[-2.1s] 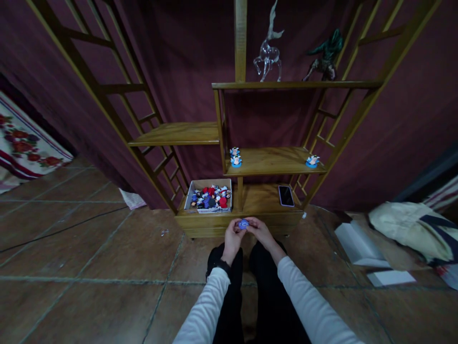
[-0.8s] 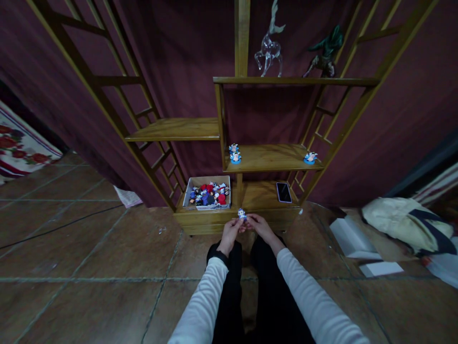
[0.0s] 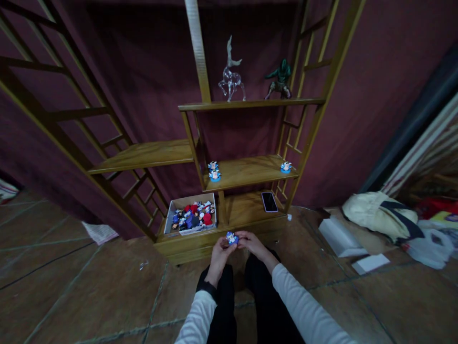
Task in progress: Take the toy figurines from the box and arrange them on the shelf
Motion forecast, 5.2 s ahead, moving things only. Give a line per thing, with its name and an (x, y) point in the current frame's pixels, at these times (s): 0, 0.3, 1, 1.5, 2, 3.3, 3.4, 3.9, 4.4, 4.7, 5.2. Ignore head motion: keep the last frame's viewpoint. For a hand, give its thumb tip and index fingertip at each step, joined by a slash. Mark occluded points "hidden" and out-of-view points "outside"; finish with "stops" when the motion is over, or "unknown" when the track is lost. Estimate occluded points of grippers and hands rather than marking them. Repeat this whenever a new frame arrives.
purple and white figurine on a purple base: (232, 239) (235, 237) (237, 180) (235, 172) (233, 174) (233, 174) hidden hidden hidden hidden hidden
left hand: (237, 245)/(232, 239) (241, 243)/(237, 236) (242, 185)/(237, 180) (237, 175)/(233, 173) (236, 201)/(235, 189) (216, 245)/(219, 236) (217, 246)/(221, 237) (217, 247)/(224, 241) stops
right hand: (237, 241)/(234, 236) (239, 239)/(237, 235) (250, 231)/(247, 229) (251, 230)/(247, 228) (256, 198)/(252, 194) (211, 174)/(205, 168) (213, 177)/(208, 175) (214, 179)/(209, 178) stops

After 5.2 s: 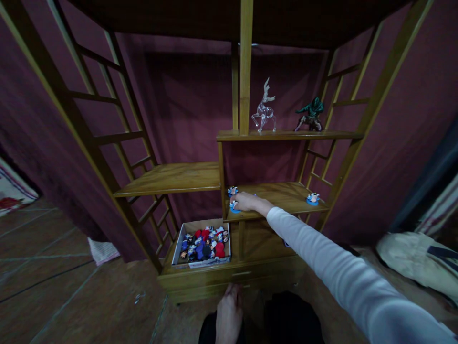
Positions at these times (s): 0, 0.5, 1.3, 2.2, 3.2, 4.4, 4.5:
right hand: (237, 207)/(232, 205) (237, 207)/(232, 206) (236, 208)/(232, 205) (253, 206)/(250, 201) (250, 209)/(249, 206) (262, 200)/(259, 193) (278, 194)/(275, 188)

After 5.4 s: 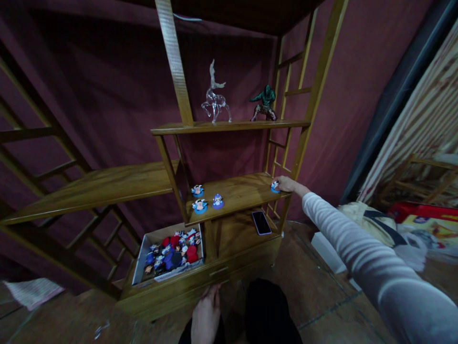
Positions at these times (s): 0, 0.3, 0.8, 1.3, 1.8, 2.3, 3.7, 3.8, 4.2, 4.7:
round purple figurine base: hidden hidden hidden hidden hidden hidden hidden (166, 254) (175, 249) (178, 251)
left hand: (216, 293)/(221, 287) (215, 292)/(221, 287) (215, 295)/(222, 287) (177, 283)/(180, 281) (148, 265)/(143, 264) (137, 258)/(132, 257) (167, 257)/(168, 254) (165, 252)/(166, 250) (174, 253)/(175, 246) (181, 247)/(182, 249)
right hand: (277, 190)/(272, 186) (277, 191)/(273, 185) (275, 189)/(272, 180) (235, 277)/(231, 273) (194, 265)/(192, 265) (186, 250)/(184, 244) (190, 253)/(191, 251) (190, 253)/(191, 251) (187, 251)/(187, 248) (185, 250)/(186, 245)

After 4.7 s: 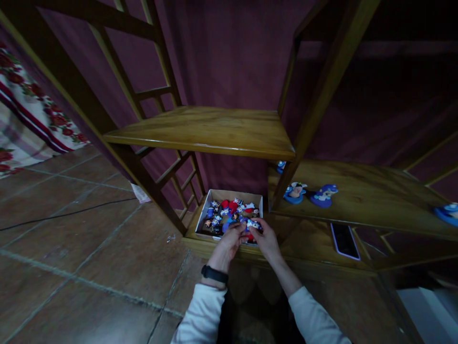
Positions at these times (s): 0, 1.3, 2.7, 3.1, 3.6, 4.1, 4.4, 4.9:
small white and purple figurine: (253, 225) (255, 221) (251, 226) (250, 228) (249, 228) (254, 243) (276, 281) (296, 300)
round purple figurine base: (243, 224) (247, 223) (247, 232) (247, 233) (246, 236) (254, 252) (274, 291) (294, 313)
left hand: (247, 222)/(246, 224) (244, 218)/(248, 218) (246, 224)/(249, 227) (245, 225)/(248, 229) (246, 225)/(247, 230) (249, 243)/(252, 247) (269, 278)/(274, 285) (291, 304)/(295, 310)
right hand: (251, 228)/(250, 221) (255, 224)/(254, 216) (255, 230)/(249, 220) (254, 232)/(245, 224) (253, 233)/(244, 219) (265, 253)/(260, 246) (282, 292)/(277, 280) (299, 308)/(293, 296)

